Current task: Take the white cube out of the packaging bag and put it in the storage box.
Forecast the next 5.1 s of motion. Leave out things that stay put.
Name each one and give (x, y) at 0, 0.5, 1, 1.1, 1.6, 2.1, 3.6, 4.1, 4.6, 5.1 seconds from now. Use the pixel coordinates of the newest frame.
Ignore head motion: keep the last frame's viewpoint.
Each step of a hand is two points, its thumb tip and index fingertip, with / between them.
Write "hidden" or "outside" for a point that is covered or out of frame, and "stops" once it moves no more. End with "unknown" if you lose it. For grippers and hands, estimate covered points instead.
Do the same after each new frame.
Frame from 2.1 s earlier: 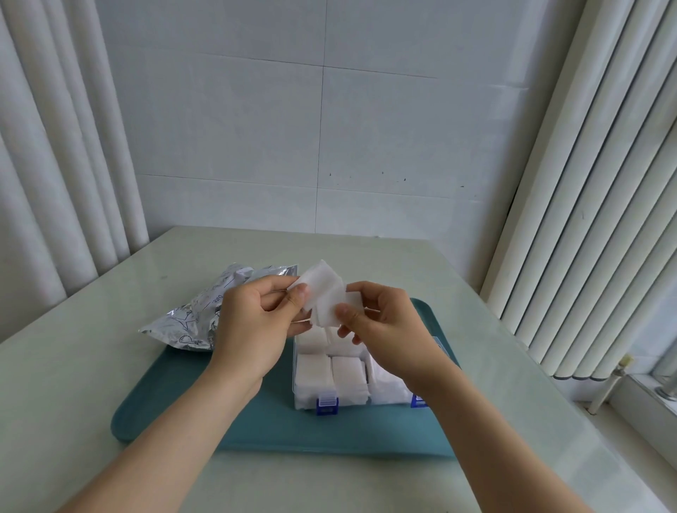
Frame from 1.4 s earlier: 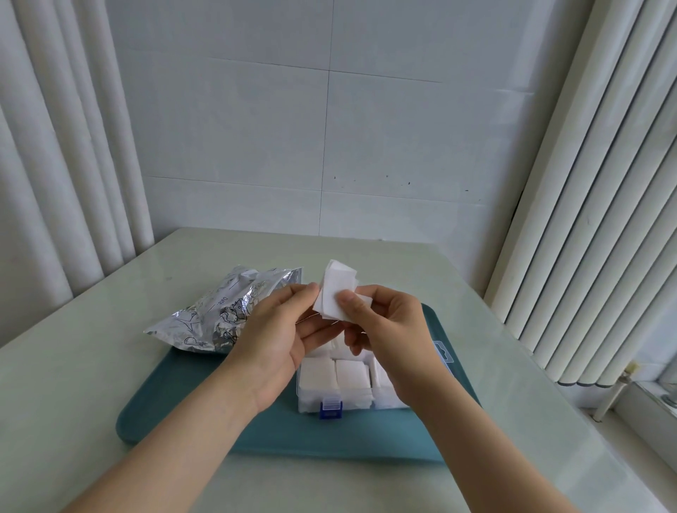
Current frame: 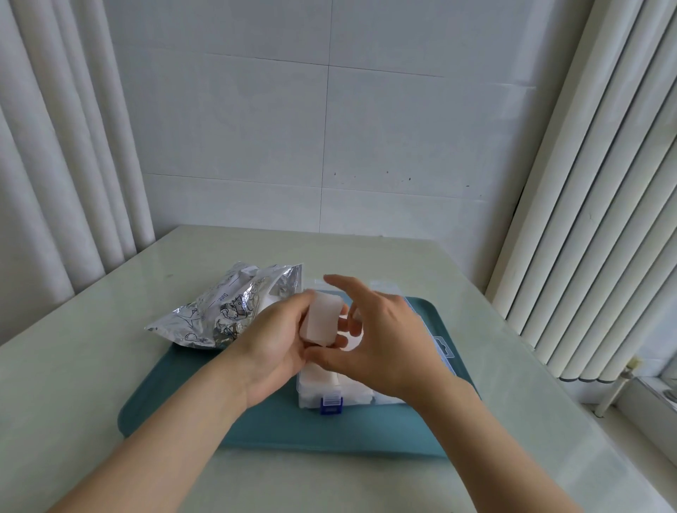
stack of white square pads: (322, 318) (325, 314) (328, 312) (325, 314) (331, 300) (332, 302) (367, 337) (349, 366) stops
left hand: (318, 294)/(347, 314) (316, 288)/(350, 311) (314, 286)/(346, 304) (313, 287)/(348, 305) (298, 279)/(334, 294) (311, 283)/(347, 290) (301, 337)/(338, 306) (314, 350)/(340, 332) (279, 299)/(291, 278) (243, 294)/(243, 273)
right hand: (309, 352)/(322, 280) (324, 343)/(327, 289) (332, 336)/(337, 294) (349, 330)/(344, 296) (376, 290)/(370, 276) (348, 298)/(352, 269) (368, 317)/(358, 308) (350, 363)/(358, 338) (374, 351)/(356, 359) (320, 314)/(294, 313)

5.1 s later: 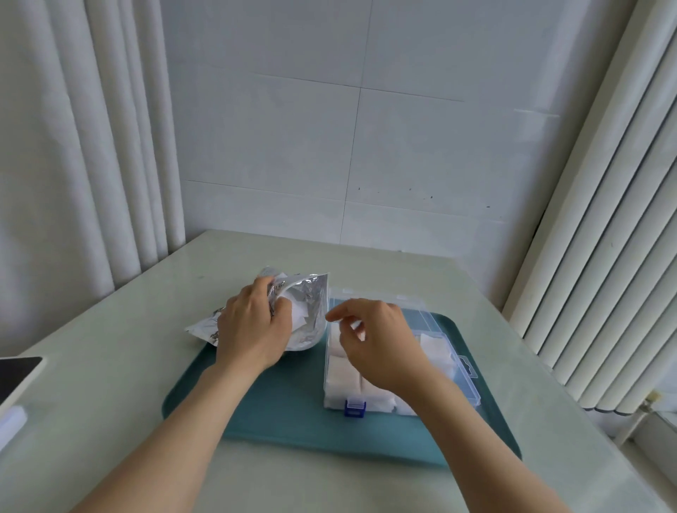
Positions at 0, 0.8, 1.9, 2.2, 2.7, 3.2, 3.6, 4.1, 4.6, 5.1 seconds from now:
silver foil packaging bag: (270, 312) (254, 304) (265, 307) (278, 303) stops
stack of white square pads: hidden hidden (330, 293) (352, 281) (338, 301) (343, 305) (347, 299) (335, 302) (338, 304) (350, 312)
left hand: (277, 299)/(275, 280) (260, 295)/(258, 280) (298, 317)/(288, 281) (321, 288)/(323, 279) (345, 297)/(359, 299) (344, 303)/(348, 299) (345, 305)/(347, 294) (334, 293)/(342, 281) (337, 298)/(347, 290) (326, 296)/(351, 297)
right hand: (350, 323)/(325, 320) (297, 306)/(288, 302) (349, 292)/(332, 275) (371, 284)/(361, 265) (364, 297)/(355, 289) (375, 294)/(378, 273) (381, 289)/(377, 291) (365, 311)/(365, 302) (362, 310)/(365, 304) (370, 310)/(370, 293)

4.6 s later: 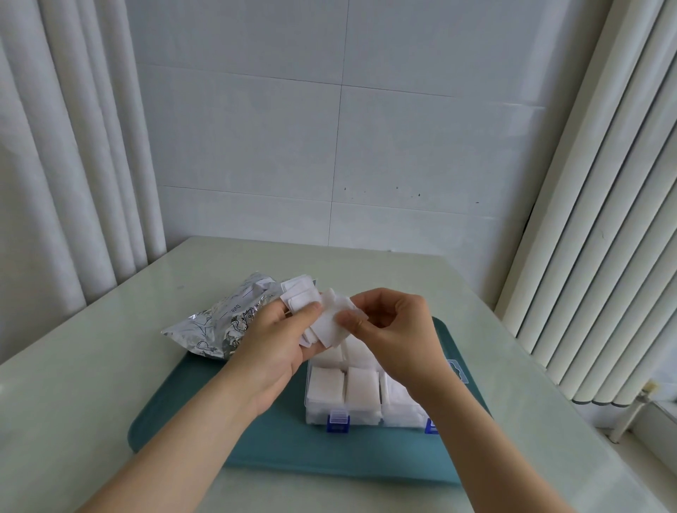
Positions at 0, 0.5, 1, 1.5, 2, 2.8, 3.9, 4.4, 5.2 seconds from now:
stack of white square pads: (318, 312) (331, 320) (336, 334) (336, 336) (336, 340) (345, 332) (340, 320) (342, 315) (338, 310)
left hand: (318, 305)/(328, 296) (306, 304)/(333, 303) (315, 347)/(348, 333) (319, 315)/(353, 318) (321, 332)/(341, 350) (321, 336)/(357, 338) (330, 335)/(349, 307) (341, 340)/(353, 312) (311, 304)/(333, 299)
right hand: (344, 317)/(347, 310) (351, 317)/(351, 300) (338, 330)/(331, 312) (341, 337)/(335, 298) (340, 336)/(328, 299) (347, 321)/(349, 287) (351, 317)/(351, 303) (360, 312)/(354, 312) (351, 310)/(351, 307)

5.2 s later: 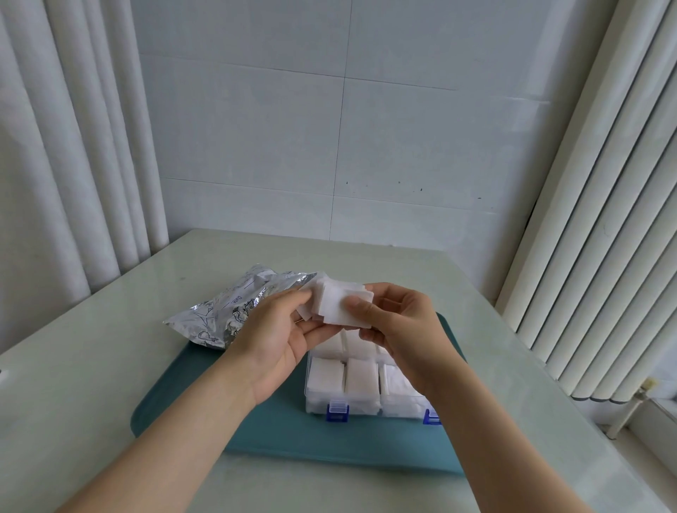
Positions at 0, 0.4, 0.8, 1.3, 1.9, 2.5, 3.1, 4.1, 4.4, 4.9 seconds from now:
stack of white square pads: (338, 301) (336, 303) (336, 309) (339, 308) (334, 306) (424, 333) (437, 370) (429, 384) (431, 385) (436, 391)
left hand: (312, 296)/(334, 291) (309, 289)/(336, 292) (307, 288)/(333, 293) (319, 296)/(345, 309) (328, 299)/(337, 289) (386, 373)/(393, 376) (406, 404)/(411, 394) (405, 407)/(427, 388) (407, 410)/(425, 381) (406, 402)/(423, 380)
right hand: (352, 302)/(352, 298) (347, 304)/(347, 299) (343, 313)/(347, 293) (341, 300)/(343, 276) (348, 299)/(335, 313) (426, 323)/(413, 308) (449, 358)/(437, 337) (452, 365)/(439, 361) (469, 374)/(434, 364) (470, 375)/(437, 373)

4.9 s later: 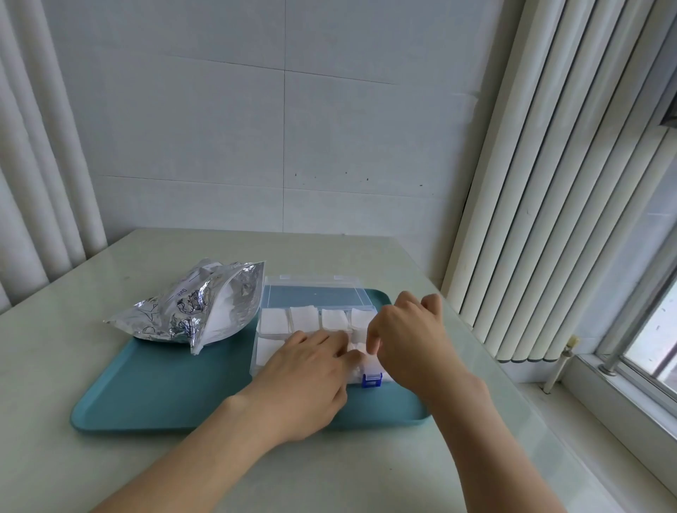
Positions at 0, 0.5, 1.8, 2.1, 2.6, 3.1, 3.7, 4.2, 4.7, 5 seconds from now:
thin stack of white square pads: hidden hidden hidden hidden hidden hidden (229, 293) (267, 257) (283, 297) (282, 296)
left hand: (344, 369)/(361, 349) (263, 300)/(282, 286) (185, 275)/(195, 266) (176, 273)/(195, 279) (170, 266)/(190, 284) (173, 264)/(189, 284) (175, 272)/(186, 287) (213, 273)/(212, 247) (271, 290)/(291, 284) (267, 292)/(285, 287)
right hand: (401, 340)/(375, 343) (359, 328)/(329, 315) (211, 317)/(201, 299) (241, 301)/(235, 283) (225, 297)/(225, 306) (248, 286)/(235, 273) (248, 283)/(232, 276) (278, 251)/(271, 245) (304, 295)/(288, 263) (297, 290)/(317, 239)

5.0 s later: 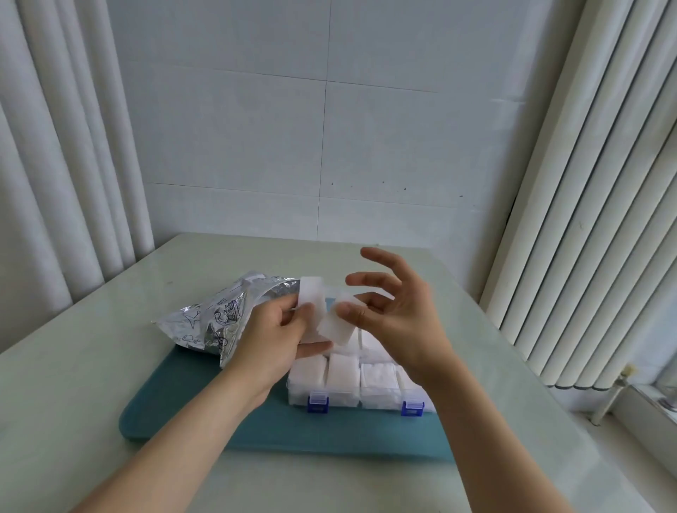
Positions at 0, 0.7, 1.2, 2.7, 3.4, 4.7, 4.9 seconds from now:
thin stack of white square pads: (324, 312) (328, 311) (325, 318) (382, 368) (382, 381) stops
left hand: (308, 306)/(326, 302) (316, 338)/(346, 317) (312, 293)/(350, 308) (379, 401)/(356, 380) (367, 377)/(371, 369) (222, 288)/(233, 300) (222, 287)/(233, 298)
right hand: (341, 308)/(362, 255) (324, 347)/(323, 277) (324, 344)/(320, 282) (387, 358)/(391, 345) (397, 365)/(398, 371) (276, 300)/(279, 302) (263, 296)/(273, 297)

